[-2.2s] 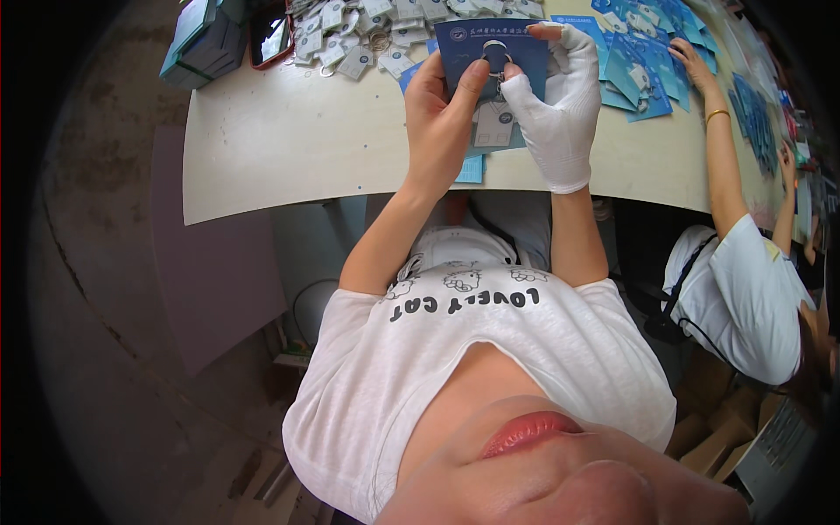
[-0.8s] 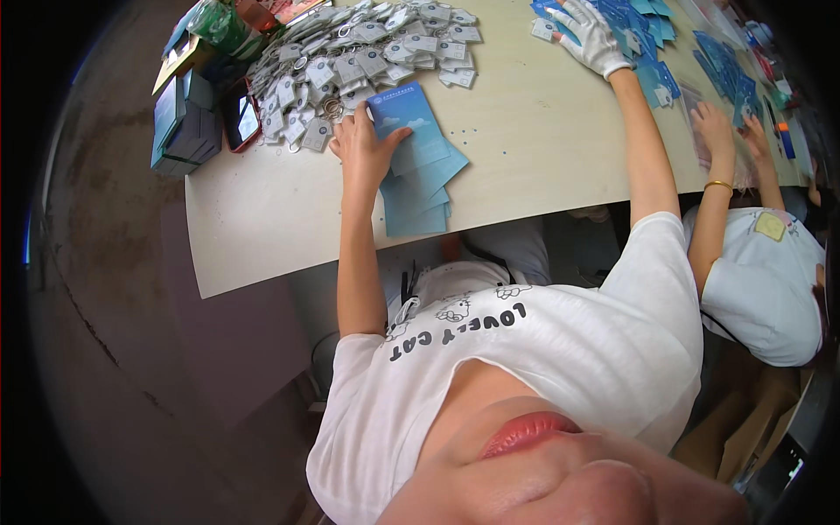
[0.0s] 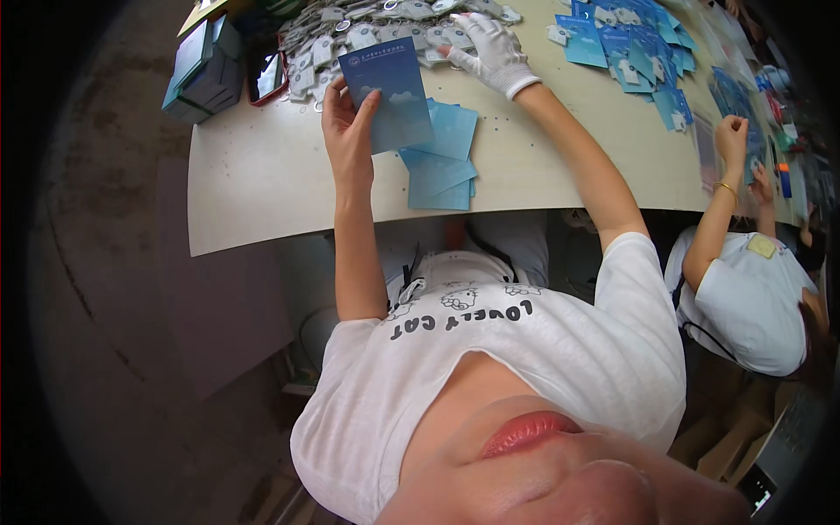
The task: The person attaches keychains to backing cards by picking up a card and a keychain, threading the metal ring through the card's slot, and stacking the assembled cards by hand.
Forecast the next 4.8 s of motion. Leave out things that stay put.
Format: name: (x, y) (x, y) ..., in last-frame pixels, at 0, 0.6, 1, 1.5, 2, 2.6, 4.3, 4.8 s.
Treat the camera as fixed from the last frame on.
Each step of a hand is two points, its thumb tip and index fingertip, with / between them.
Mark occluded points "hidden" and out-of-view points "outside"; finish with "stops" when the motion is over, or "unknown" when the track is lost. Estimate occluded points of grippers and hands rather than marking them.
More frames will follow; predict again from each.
blue backing card: (388, 94) (387, 113) (390, 109) (373, 114) (376, 94) (403, 75) (379, 111) (393, 126)
white T-shirt keychain: hidden hidden hidden hidden (510, 46) (413, 98) hidden hidden
left hand: (377, 92)/(361, 79) (368, 105)/(366, 95) (369, 102)/(363, 91) (359, 107)/(355, 96) (355, 94)/(358, 83) (376, 67)/(375, 60) (342, 108)/(335, 110) (321, 110)/(329, 121)
right hand: (441, 60)/(452, 21) (487, 80)/(487, 52) (491, 66)/(494, 49) (476, 58)/(480, 53) (514, 44)/(521, 37) outside outside outside

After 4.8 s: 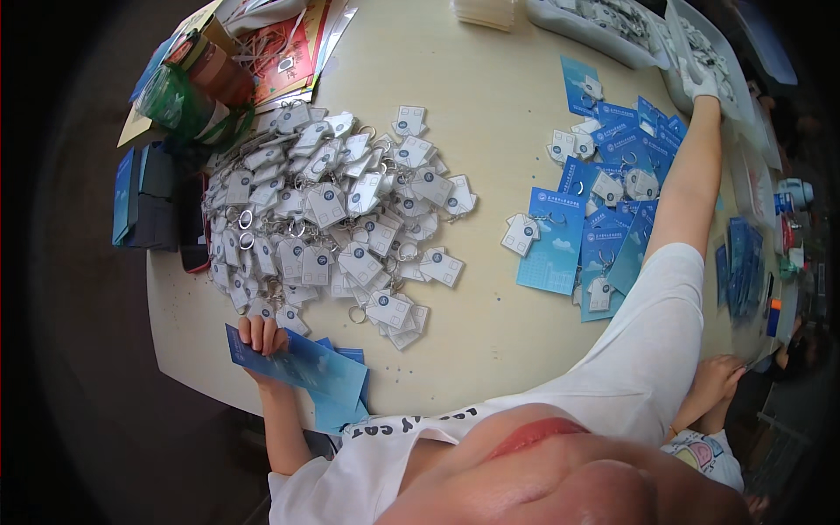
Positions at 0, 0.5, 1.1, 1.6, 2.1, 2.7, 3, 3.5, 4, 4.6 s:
blue backing card: (299, 365) (289, 374) (264, 394) (212, 412) (252, 456) (277, 426) (289, 438) (296, 465) (309, 470) (436, 508)
white T-shirt keychain: hidden hidden (273, 397) (229, 413) (260, 452) (290, 424) (307, 439) (307, 467) (320, 474) (427, 492)
white plastic tray of keychains: (706, 55) (689, 29) (325, 53) hidden hidden hidden hidden hidden hidden hidden
blue backing card: hidden hidden hidden (344, 358) (344, 358) (344, 358) (344, 358) hidden hidden (324, 347)
left hand: (234, 333)/(244, 343) (248, 351)/(254, 338) (255, 322)/(257, 317) (198, 330)/(195, 314) (243, 373)/(238, 357) (280, 353)/(280, 340) (290, 386)/(289, 370) (302, 416)/(301, 394) (313, 426)/(306, 397) (306, 351)/(278, 334)
right hand: (697, 62)/(691, 54) (725, 82)/(714, 73) (425, 47)/(413, 58) (413, 258)/(429, 233) (375, 306)/(381, 300) (340, 333)/(341, 322) (310, 370)/(327, 361) (309, 414)/(322, 404) (321, 418)/(326, 394) (366, 318)/(364, 305)

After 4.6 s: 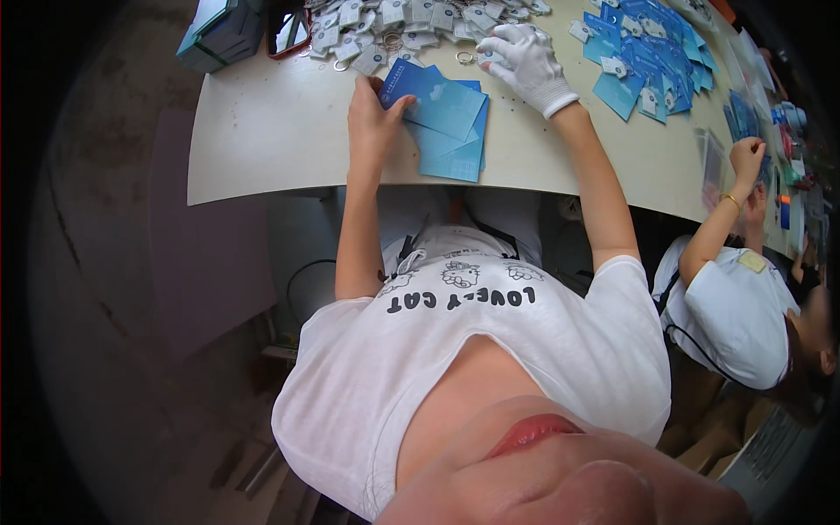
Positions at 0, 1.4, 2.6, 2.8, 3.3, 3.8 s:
blue backing card: (433, 98) (458, 58) (500, 78) (488, 93) (615, 97) (627, 112)
white T-shirt keychain: hidden (465, 78) (491, 112) (481, 130) (604, 105) (617, 108)
left hand: (416, 96)/(385, 87) (456, 58)/(449, 48) (481, 69)/(480, 52) (472, 76)/(474, 60) (448, 101)/(398, 80) (435, 80)/(404, 68)
right hand: (486, 61)/(488, 47) (493, 47)/(507, 34) (503, 58)/(503, 44) (488, 70)/(492, 38) (619, 70)/(644, 58) (490, 3)/outside

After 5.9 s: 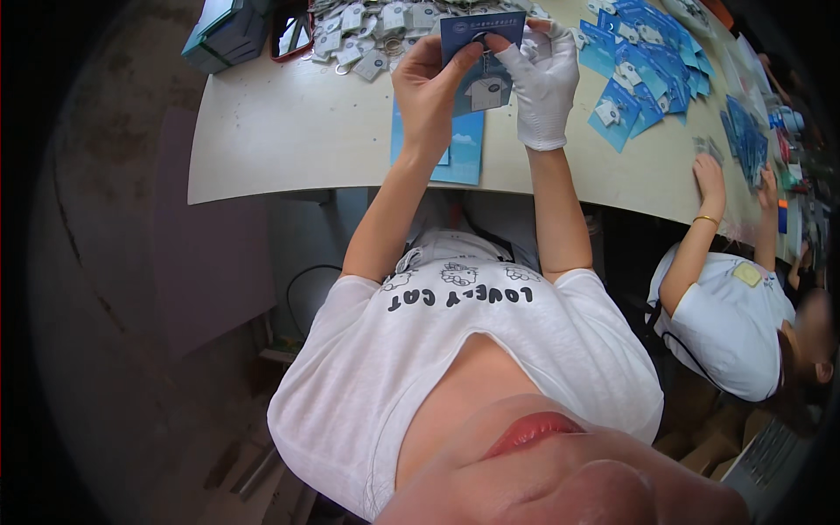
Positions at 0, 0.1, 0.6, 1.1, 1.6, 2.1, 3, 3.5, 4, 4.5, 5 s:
blue backing card: (482, 63) (484, 63) (473, 65) (630, 76) (628, 90) (628, 90) hidden hidden hidden hidden hidden
white T-shirt keychain: (487, 92) (479, 96) (468, 108) (606, 88) (610, 80) (610, 80) hidden hidden hidden hidden hidden
blue backing card: (428, 131) (428, 131) (428, 131) (428, 131) (405, 91) (420, 56) (478, 50) (614, 82) (625, 82) stops
white T-shirt keychain: hidden hidden hidden hidden hidden (525, 65) (489, 80) (587, 85) (623, 72) stops
blue backing card: hidden hidden hidden hidden (456, 141) (456, 141) (456, 141) (456, 141) (451, 130) (422, 112) (428, 105)
white T-shirt keychain: hidden hidden hidden hidden hidden hidden hidden hidden hidden (519, 76) (462, 113)
left hand: (477, 51)/(471, 42) (474, 48)/(464, 37) (465, 51)/(447, 28) (431, 108)/(394, 100) (396, 70)/(390, 69) (408, 42)/(412, 43) (473, 38)/(462, 26) (463, 116)/(422, 94) (441, 104)/(414, 89) (414, 70)/(403, 68) (424, 63)/(413, 65)
right hand: (490, 41)/(505, 28) (501, 36)/(519, 21) (488, 43)/(483, 28) (620, 65)/(637, 52) (515, 41)/(521, 35) (527, 40)/(531, 38) (497, 36)/(517, 7) (623, 66)/(641, 56) (533, 49)/(537, 41) (550, 49)/(544, 43) (458, 75)/(466, 72)

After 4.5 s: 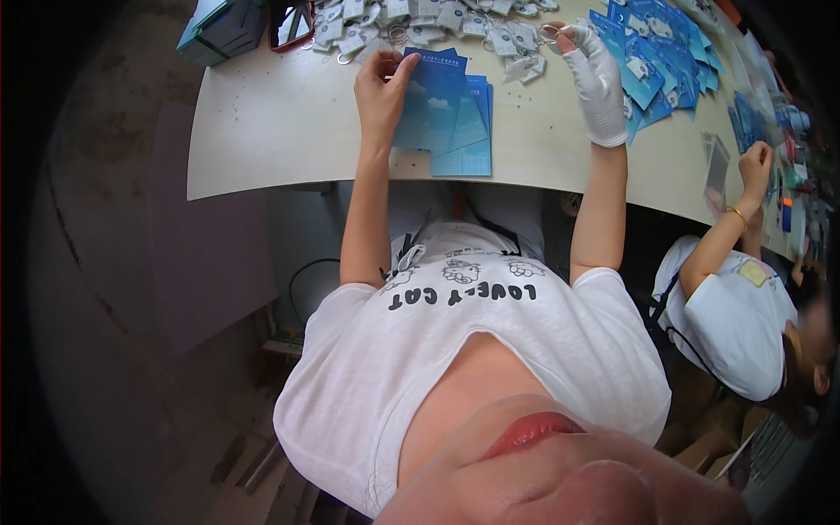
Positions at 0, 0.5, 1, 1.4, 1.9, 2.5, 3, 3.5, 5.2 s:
blue backing card: (428, 102) (435, 95) (454, 69) (461, 59) (636, 85) (640, 110) stops
white T-shirt keychain: (529, 66) (469, 101) (481, 98) (464, 98) (610, 92) (625, 100) stops
blue backing card: hidden hidden hidden hidden (445, 91) (435, 79) (425, 87) (428, 83) (500, 76)
white T-shirt keychain: hidden hidden hidden hidden hidden hidden hidden (551, 68) (508, 110)
left hand: (418, 58)/(406, 56) (430, 51)/(418, 53) (451, 49)/(448, 42) (454, 49)/(454, 37) (446, 92)/(396, 91) (425, 75)/(406, 61) (412, 79)/(390, 75) (416, 73)/(408, 64) (499, 64)/(494, 48)
right hand: (563, 39)/(556, 33) (465, 64)/(473, 61) (471, 51)/(477, 49) (478, 44)/(506, 20) (643, 69)/(662, 59) (527, 57)/(533, 46) (502, 42)/(510, 23) (557, 60)/(560, 49) (518, 54)/(527, 51)

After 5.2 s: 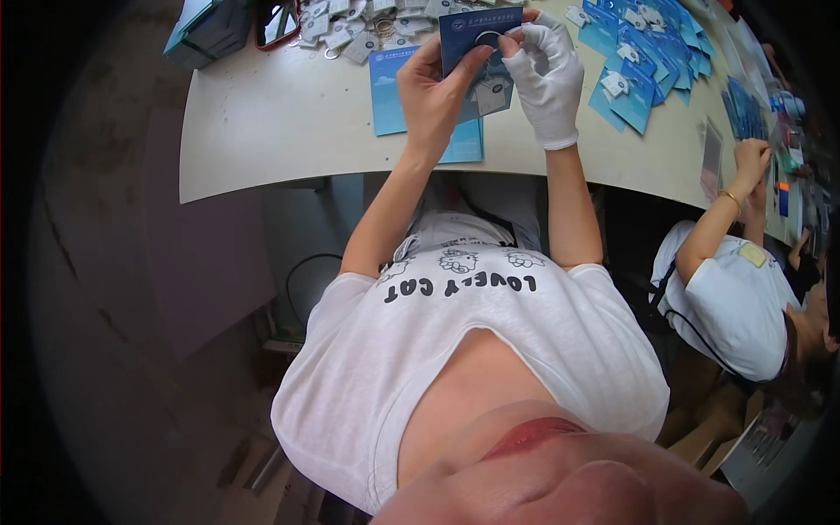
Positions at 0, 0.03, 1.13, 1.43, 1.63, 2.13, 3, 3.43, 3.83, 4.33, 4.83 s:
blue backing card: (479, 63) (478, 63) (465, 67) (459, 86) (579, 73) (615, 72) stops
white T-shirt keychain: (490, 96) (491, 93) (470, 111) (461, 120) (545, 60) (586, 55) (586, 55) (586, 55) (586, 55) hidden hidden
blue backing card: (391, 92) (391, 92) (391, 92) (391, 92) (391, 92) (399, 80) (432, 47) (450, 51) (454, 52) (547, 66) (604, 50)
white T-shirt keychain: hidden hidden hidden hidden hidden hidden (445, 81) (467, 81) (468, 91) (505, 75) (601, 29)
left hand: (482, 52)/(477, 36) (484, 52)/(479, 36) (470, 52)/(462, 31) (454, 59)/(437, 31) (411, 68)/(368, 65) (405, 73)/(376, 72) (426, 40)/(427, 24) (448, 42)/(444, 28) (447, 42)/(442, 29) (458, 72)/(419, 40) (447, 93)/(408, 66)
right hand: (501, 41)/(511, 38) (499, 41)/(509, 43) (494, 41)/(521, 12) (490, 53)/(519, 16) (598, 54)/(620, 35) (496, 46)/(498, 34) (473, 35)/(477, 11) (469, 30)/(493, 7) (470, 26)/(502, 1) (558, 48)/(579, 20) (493, 55)/(507, 32)

